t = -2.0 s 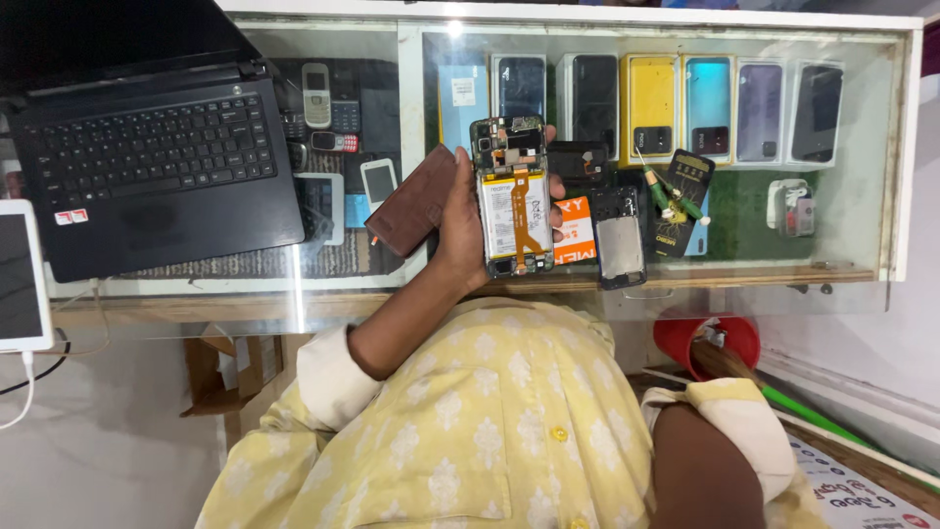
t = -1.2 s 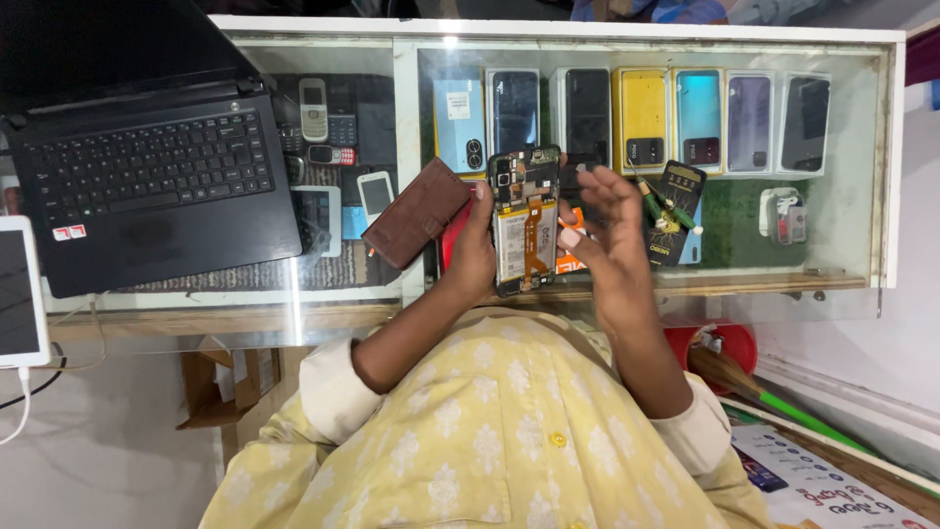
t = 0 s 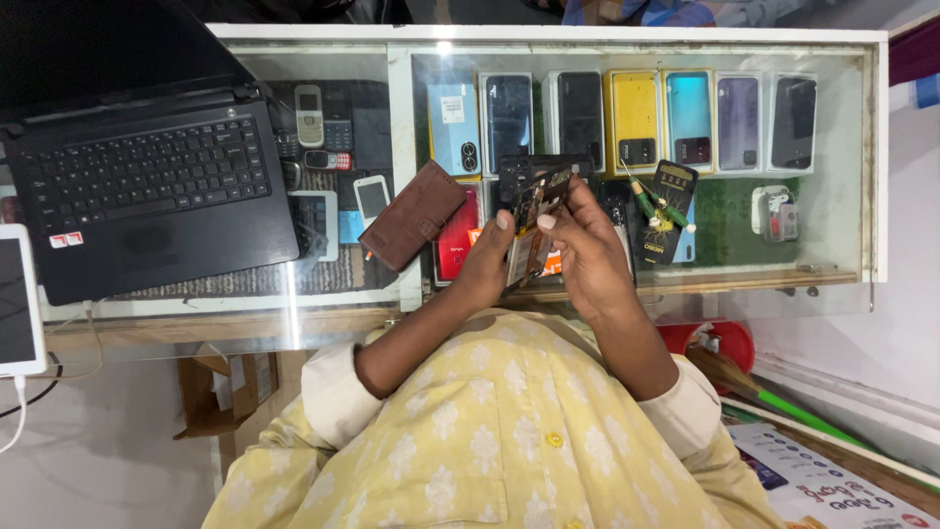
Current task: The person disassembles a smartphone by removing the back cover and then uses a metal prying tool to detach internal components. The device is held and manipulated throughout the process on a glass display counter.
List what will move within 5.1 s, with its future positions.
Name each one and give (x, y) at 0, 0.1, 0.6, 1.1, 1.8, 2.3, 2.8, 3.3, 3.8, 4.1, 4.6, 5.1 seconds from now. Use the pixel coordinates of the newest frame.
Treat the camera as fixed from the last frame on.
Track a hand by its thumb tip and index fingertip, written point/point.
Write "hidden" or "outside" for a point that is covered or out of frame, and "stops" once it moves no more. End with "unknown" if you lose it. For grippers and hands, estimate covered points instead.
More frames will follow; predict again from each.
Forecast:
left hand: (502, 211)/(545, 223) (504, 215)/(547, 218) (534, 241)/(566, 180) (491, 205)/(532, 210) (471, 181)/(542, 195) (468, 182)/(550, 194) (499, 202)/(547, 215) (512, 218)/(559, 203) (512, 217)/(560, 197) (522, 230)/(561, 176) (516, 235)/(552, 184) (490, 205)/(531, 209)
right hand: (545, 221)/(543, 177) (545, 223)/(541, 179) (559, 223)/(538, 191) (562, 231)/(542, 178) (559, 235)/(557, 167) (556, 229)/(563, 168) (544, 237)/(559, 171) (538, 233)/(548, 174) (539, 232)/(546, 172) (550, 236)/(543, 174) (556, 232)/(540, 178) (558, 225)/(566, 174)

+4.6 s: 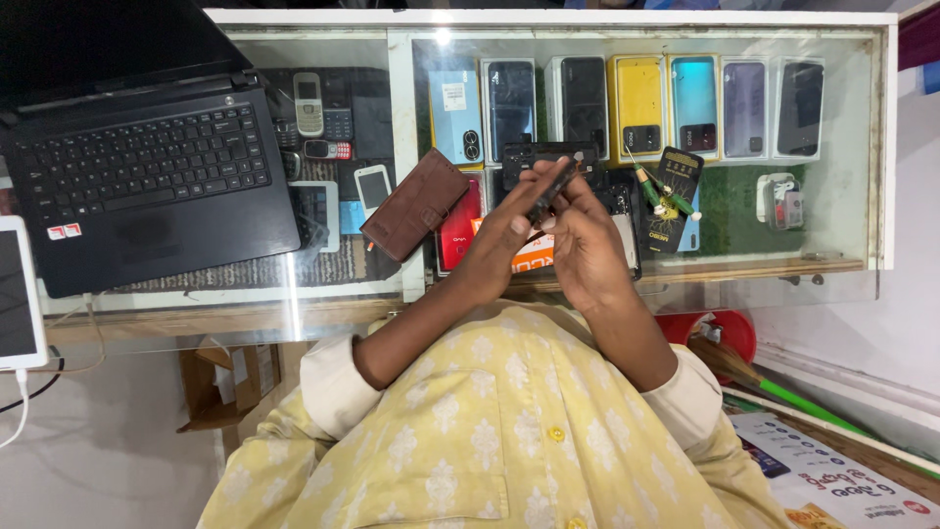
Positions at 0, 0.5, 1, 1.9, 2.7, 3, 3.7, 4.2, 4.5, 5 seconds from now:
opened smartphone with exposed battery: (545, 206) (528, 222) (526, 234) (509, 225) (522, 229) (535, 220) (568, 253) (582, 265) (577, 313) (643, 484)
left hand: (517, 223)/(554, 173) (490, 195)/(532, 199) (508, 209)/(518, 210) (456, 165)/(543, 174) (472, 169)/(554, 178) (481, 166)/(563, 166) (520, 215)/(607, 198) (531, 217)/(620, 214) (541, 258)/(626, 277) (647, 420)/(703, 483)
right hand: (557, 222)/(541, 167) (559, 214)/(568, 162) (560, 218)/(559, 175) (600, 229)/(605, 199) (567, 261)/(559, 246) (571, 262)/(549, 266) (597, 288)/(574, 289) (653, 294)/(621, 290) (623, 363)/(600, 353) (622, 505)/(608, 482)

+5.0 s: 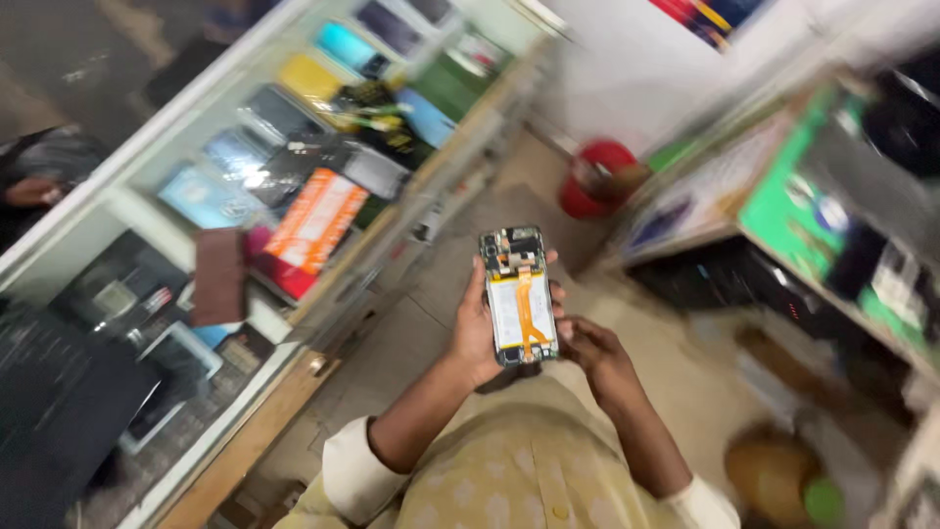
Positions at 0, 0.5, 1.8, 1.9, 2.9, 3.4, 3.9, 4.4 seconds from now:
opened smartphone with exposed battery: (519, 295) (693, 374) (895, 507) (919, 522) outside outside outside (834, 469)
flat metal prying tool: hidden hidden hidden hidden hidden outside outside (881, 451)
left hand: (473, 255)/(552, 254) (671, 316)/(744, 352) (924, 458)/outside outside outside outside outside (805, 443)/(849, 419)
right hand: (567, 331)/(551, 328) (687, 396)/(680, 388) outside outside outside outside outside (899, 483)/(874, 451)

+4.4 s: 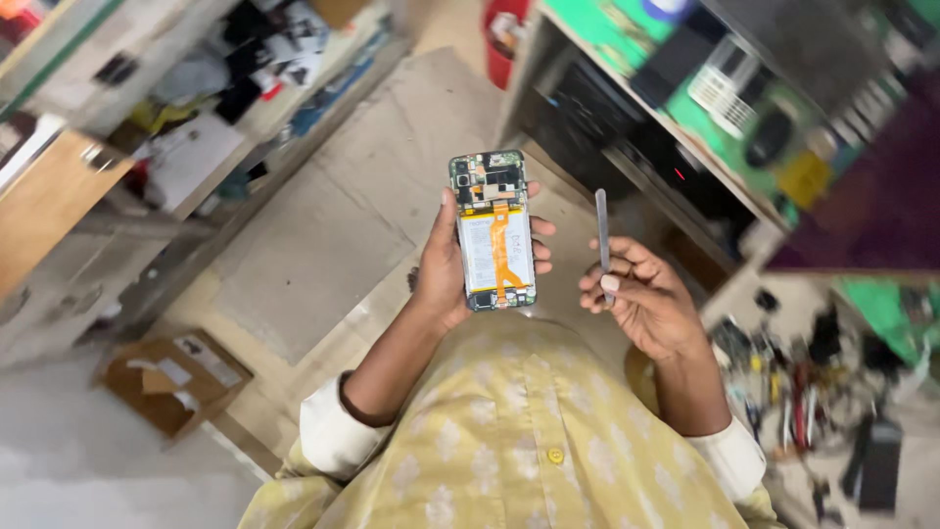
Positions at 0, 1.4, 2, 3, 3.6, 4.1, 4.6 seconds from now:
opened smartphone with exposed battery: (493, 231) outside outside outside outside outside outside
flat metal prying tool: (604, 247) outside outside outside outside outside outside
left hand: (441, 185)/(533, 183) outside outside outside outside outside outside
right hand: (613, 281)/(599, 248) outside outside outside outside outside outside

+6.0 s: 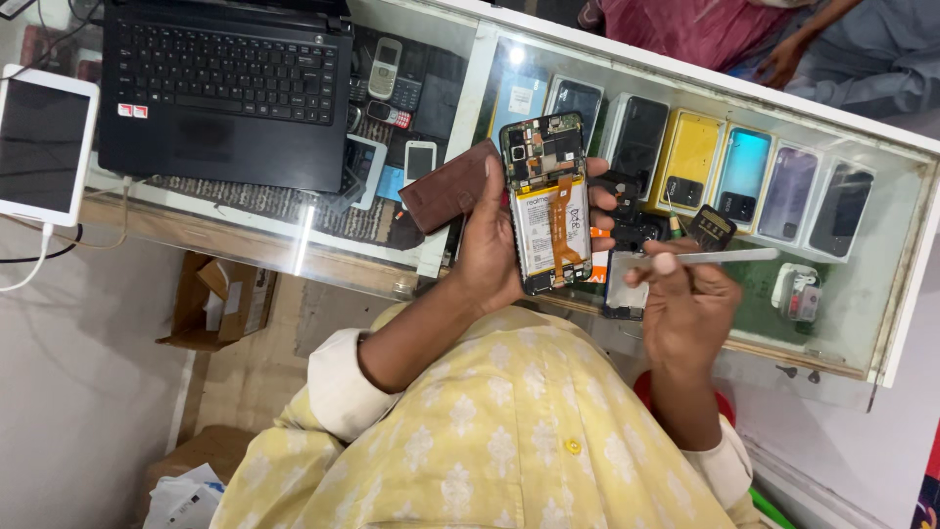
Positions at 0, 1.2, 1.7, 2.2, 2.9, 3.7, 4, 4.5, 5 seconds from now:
opened smartphone with exposed battery: (548, 203) (566, 210) (556, 203) (547, 195) (537, 195) (519, 186) (507, 180) (504, 181) (500, 178)
flat metal prying tool: (705, 257) (624, 253) (619, 242) (588, 262) (602, 240) (574, 261) (545, 279) (544, 277) (539, 287)
left hand: (486, 154)/(599, 168) (520, 177)/(609, 184) (521, 183)/(594, 177) (519, 181)/(576, 160) (509, 191)/(561, 160) (488, 188)/(540, 148) (477, 188)/(523, 143) (476, 201)/(513, 137) (481, 211)/(503, 132)
right hand: (668, 258)/(663, 253) (585, 237)/(591, 236) (578, 228)/(581, 227) (558, 232)/(567, 227) (561, 228)/(567, 225) (540, 239)/(550, 233) (529, 249)/(537, 241) stops

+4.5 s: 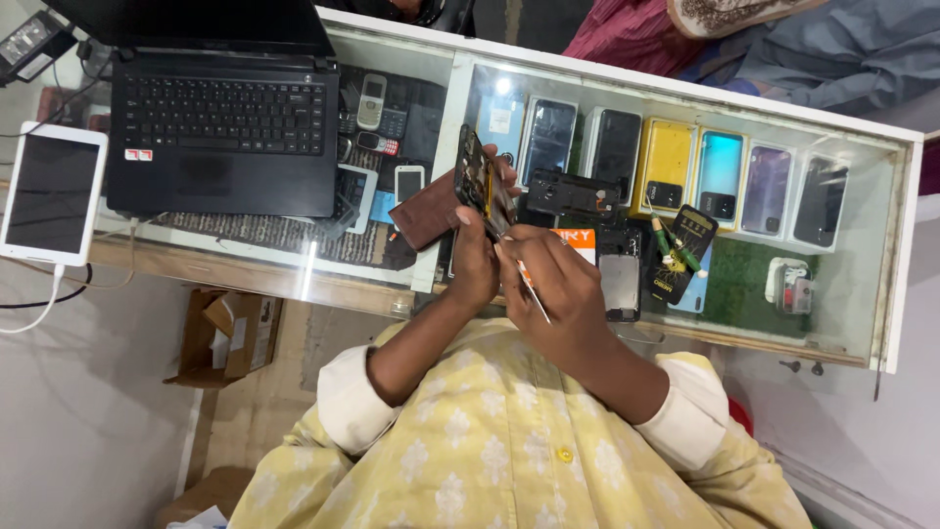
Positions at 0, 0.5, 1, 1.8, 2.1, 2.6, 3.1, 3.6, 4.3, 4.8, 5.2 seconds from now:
opened smartphone with exposed battery: (483, 193) (479, 190) (487, 190) (483, 194) (482, 194) (479, 199) (472, 199) (477, 207) (502, 221) (529, 242) (538, 247)
flat metal prying tool: (524, 278) (520, 287) (538, 271) (554, 271) (551, 281) (542, 287) (519, 297) (532, 304) (671, 271) (665, 287) (665, 285)
left hand: (457, 212)/(490, 153) (461, 220)/(480, 148) (475, 221)/(487, 150) (456, 212)/(486, 152) (445, 211)/(486, 155) (449, 223)/(481, 156) (455, 227)/(462, 155) (447, 235)/(483, 163) (434, 182)/(544, 174) (466, 191)/(560, 188) (480, 204)/(540, 197)
right hand: (506, 255)/(510, 244) (506, 254)/(509, 242) (517, 249)/(519, 239) (518, 247)/(524, 242) (514, 255)/(520, 250) (511, 261)/(517, 251) (508, 271)/(508, 253) (510, 277)/(516, 271) (636, 254)/(637, 242) (620, 263)/(626, 251) (617, 256)/(624, 245)

